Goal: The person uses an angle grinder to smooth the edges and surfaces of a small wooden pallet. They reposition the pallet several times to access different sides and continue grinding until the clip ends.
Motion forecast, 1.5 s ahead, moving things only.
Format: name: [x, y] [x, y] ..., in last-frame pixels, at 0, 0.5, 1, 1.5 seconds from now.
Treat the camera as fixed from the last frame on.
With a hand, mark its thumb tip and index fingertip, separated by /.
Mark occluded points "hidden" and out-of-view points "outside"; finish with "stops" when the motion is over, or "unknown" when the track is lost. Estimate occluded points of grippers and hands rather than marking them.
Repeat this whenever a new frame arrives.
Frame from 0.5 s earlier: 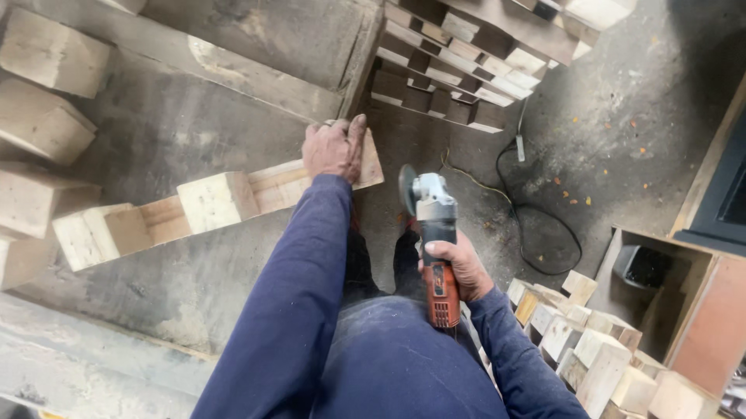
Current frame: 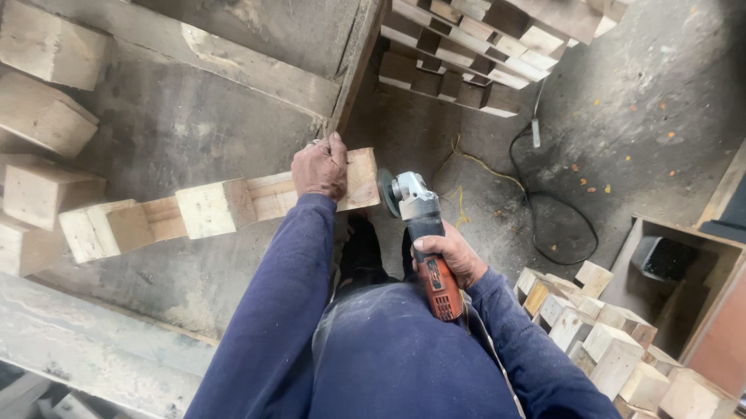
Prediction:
wooden pallet runner with blocks: [218, 207] [221, 197] [216, 185] [216, 183]
orange and black angle grinder: [427, 240] [421, 227] [419, 218] [419, 203]
right hand: [419, 244]/[415, 230] [411, 230]/[410, 214] [408, 217]/[406, 202] [412, 209]/[406, 195]

